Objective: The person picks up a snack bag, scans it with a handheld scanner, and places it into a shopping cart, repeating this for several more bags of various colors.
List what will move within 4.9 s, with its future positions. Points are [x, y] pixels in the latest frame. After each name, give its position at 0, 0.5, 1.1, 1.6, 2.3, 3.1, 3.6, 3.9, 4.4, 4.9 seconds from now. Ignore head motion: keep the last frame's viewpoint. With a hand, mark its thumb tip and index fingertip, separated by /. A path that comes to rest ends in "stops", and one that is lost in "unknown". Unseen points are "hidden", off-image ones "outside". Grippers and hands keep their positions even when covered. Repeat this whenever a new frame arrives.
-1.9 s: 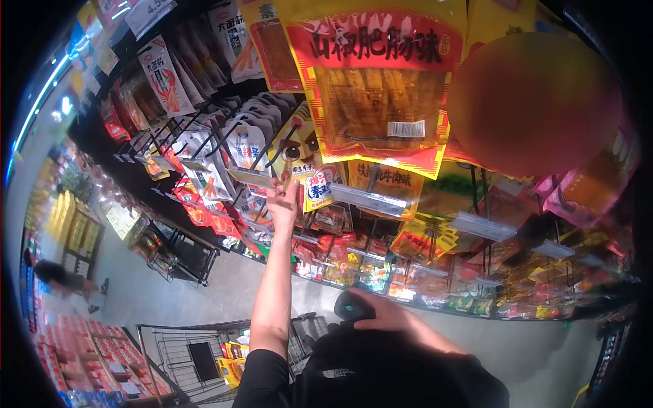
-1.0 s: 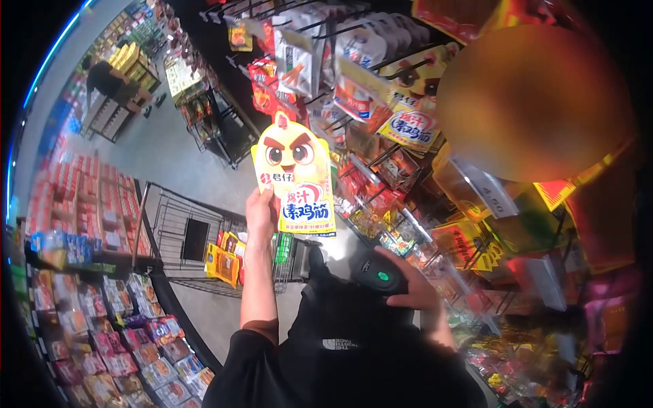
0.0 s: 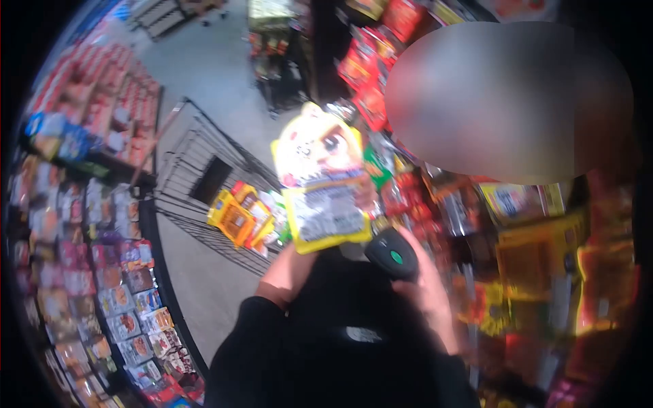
black handheld barcode scanner: [392, 254] [382, 258] [384, 259] [381, 261] [375, 266] [385, 227] [340, 197] [345, 189] [337, 185] [348, 189]
yellow cartoon chick snack bag: [322, 181] [304, 191] [309, 195] [315, 189] [319, 191] [338, 224] [287, 207] [222, 216] [217, 187] [217, 187]
black wire shopping cart: [227, 196] [227, 196] [227, 196] [227, 196] [227, 196] [227, 196] [227, 196] [227, 196] [227, 196] [222, 180]
left hand: [336, 170]/[361, 184] [325, 178]/[352, 192] [328, 175]/[355, 191] [331, 173]/[360, 188] [332, 174]/[362, 189] [323, 201]/[349, 205] [287, 228]/[290, 216] [232, 226]/[230, 223] [283, 209]/[275, 208] [303, 216]/[300, 211]
right hand: [393, 287]/[401, 229] [386, 289]/[389, 234] [385, 291]/[393, 235] [384, 291]/[393, 236] [377, 296]/[386, 240] [383, 253]/[374, 227] [339, 216]/[336, 206] [342, 208]/[342, 201] [328, 202]/[336, 190] [335, 203]/[342, 190]

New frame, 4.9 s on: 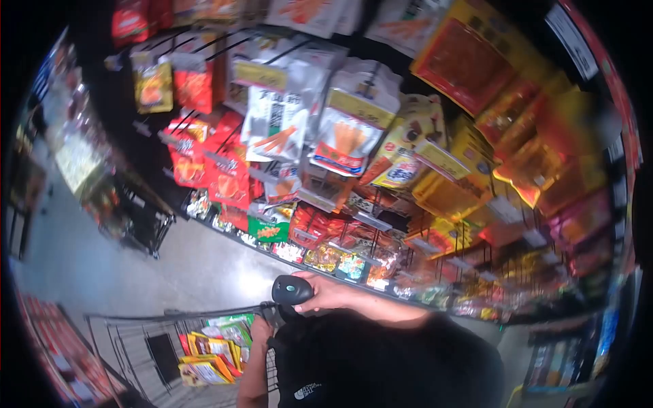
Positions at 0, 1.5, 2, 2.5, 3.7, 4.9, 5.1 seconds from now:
black handheld barcode scanner: [292, 290] [376, 284] [373, 285] [378, 286] [291, 300] stops
white snack bag with blue and red lettering: [349, 131] [355, 120] [358, 125] [357, 146] [197, 277] [208, 281] [208, 286]
black wire shopping cart: [189, 357] [167, 346] stops
left hand: [268, 321]/[261, 319] [352, 145]/[314, 124] [349, 147]/[324, 139] [318, 158]/[319, 163] [206, 260]/[225, 269] [223, 271]/[238, 279] [223, 276]/[238, 283]
right hand: [297, 310]/[288, 293] [379, 302]/[370, 281] [381, 303]/[369, 285] [387, 302]/[372, 277] [314, 320]/[281, 275] [306, 314]/[282, 268] unknown

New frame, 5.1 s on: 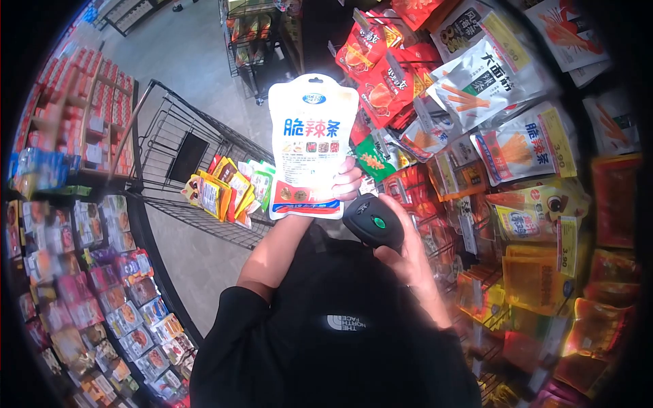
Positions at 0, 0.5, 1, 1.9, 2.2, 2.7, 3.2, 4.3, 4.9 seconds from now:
black handheld barcode scanner: [375, 222] [370, 228] [372, 227] [365, 203] [335, 201] [270, 170] [293, 162] [356, 187] [406, 235]
white snack bag with blue and red lettering: [311, 147] [310, 149] [309, 148] [328, 181] [299, 181] [244, 169] [206, 190] [190, 174] [190, 174]
black wire shopping cart: [202, 169] [202, 169] [202, 169] [202, 169] [202, 169] [202, 169] [202, 169] [201, 157] [194, 151]
left hand: [328, 153]/[334, 170] [322, 149]/[338, 173] [320, 148]/[337, 171] [312, 182]/[339, 199] [284, 196]/[308, 189] [227, 190]/[230, 178] [204, 199]/[203, 202] [287, 169]/[283, 153] [474, 81]/[466, 73]

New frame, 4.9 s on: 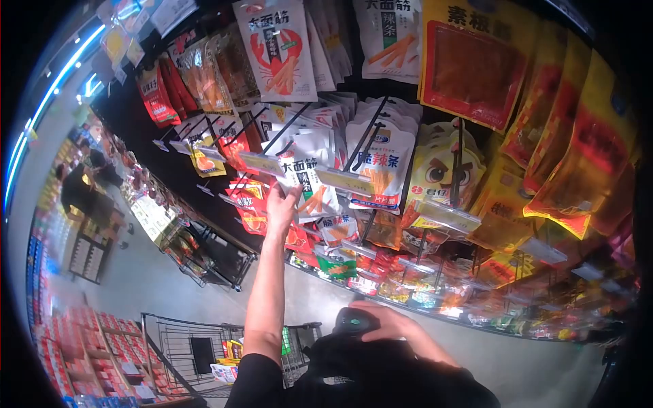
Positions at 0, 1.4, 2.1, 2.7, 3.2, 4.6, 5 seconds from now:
black handheld barcode scanner: [356, 321] [244, 314] [240, 336] [240, 311] [229, 308] [231, 304] [242, 304]
white gluten snack bag with green markings: [307, 178] [199, 306] [202, 305] [203, 317] [225, 324] [190, 352] [190, 352]
black wire shopping cart: [219, 357] [219, 357] [219, 357] [219, 357] [219, 357] [219, 357] [207, 344]
left hand: [298, 186]/[293, 183] [207, 294]/[218, 294] [211, 294]/[221, 293] [216, 314]/[226, 307] [235, 329]/[244, 321] [229, 339]/[225, 337] [261, 335]/[255, 336]
right hand: [362, 340]/[351, 309] [250, 333]/[241, 298] [254, 353]/[231, 317] [240, 328]/[242, 299] [232, 307]/[234, 305] [231, 313]/[232, 298] [240, 315]/[244, 296]

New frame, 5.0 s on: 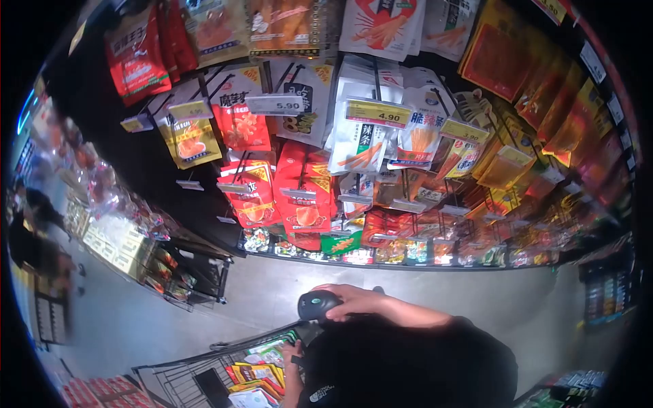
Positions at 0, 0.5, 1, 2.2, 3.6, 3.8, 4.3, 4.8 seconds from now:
black handheld barcode scanner: [318, 304] [346, 284] [369, 265] [379, 256] [276, 357] [278, 357] [265, 315] [239, 330]
white kelp snack bag with black label: [300, 103] [300, 103] [297, 101] [265, 181] [191, 359] [191, 360] [213, 367] [213, 383]
left hand: [298, 339]/[289, 343] [285, 349]/[279, 352] [298, 127]/[283, 118] [234, 189]/[230, 184] [201, 325]/[209, 312] [201, 326]/[210, 312] [222, 328]/[232, 310] [234, 354]/[240, 340]
right hand: [328, 316]/[311, 294] [357, 296]/[335, 276] [384, 282]/[356, 257] [398, 269]/[364, 245] [300, 366]/[257, 339] [302, 366]/[257, 339] [278, 329]/[255, 297] [241, 325]/[238, 327]

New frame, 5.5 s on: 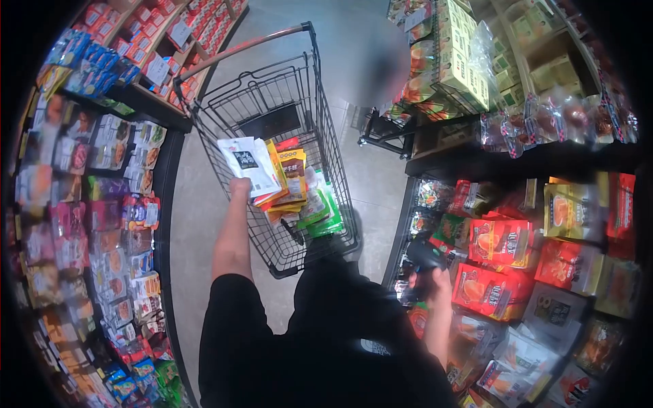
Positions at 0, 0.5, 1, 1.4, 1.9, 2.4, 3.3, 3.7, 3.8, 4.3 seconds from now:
black handheld barcode scanner: [426, 258] [426, 260] [437, 275] [433, 290] [454, 298] [468, 323] [480, 320] [505, 306] [511, 291] [513, 254]
white kelp snack bag with black label: [250, 167] [260, 157] [280, 138] stops
red and white konjac snack bag: [566, 267] [566, 267] [566, 267] [566, 267] [566, 267] [565, 261] [564, 272] [554, 212] [538, 198] [491, 175]
black wire shopping cart: [276, 158] [276, 158] [293, 149] [297, 136] [338, 150] [332, 124] stops
left hand: [248, 179]/[242, 177] [262, 192]/[255, 191] [363, 238]/[350, 231] [355, 208]/[340, 197] [394, 215]/[385, 208] [554, 268]/[564, 243] [558, 264]/[559, 258] [539, 207]/[542, 197] [520, 196]/[524, 186] [476, 165]/[479, 168]
right hand: [438, 270]/[422, 254] [434, 275]/[425, 253] [431, 291]/[436, 265] [428, 301]/[436, 280] [449, 312]/[451, 291] [460, 336]/[469, 315] [471, 335]/[485, 310] [496, 329]/[510, 288] [506, 314]/[512, 276] [514, 277]/[507, 245]

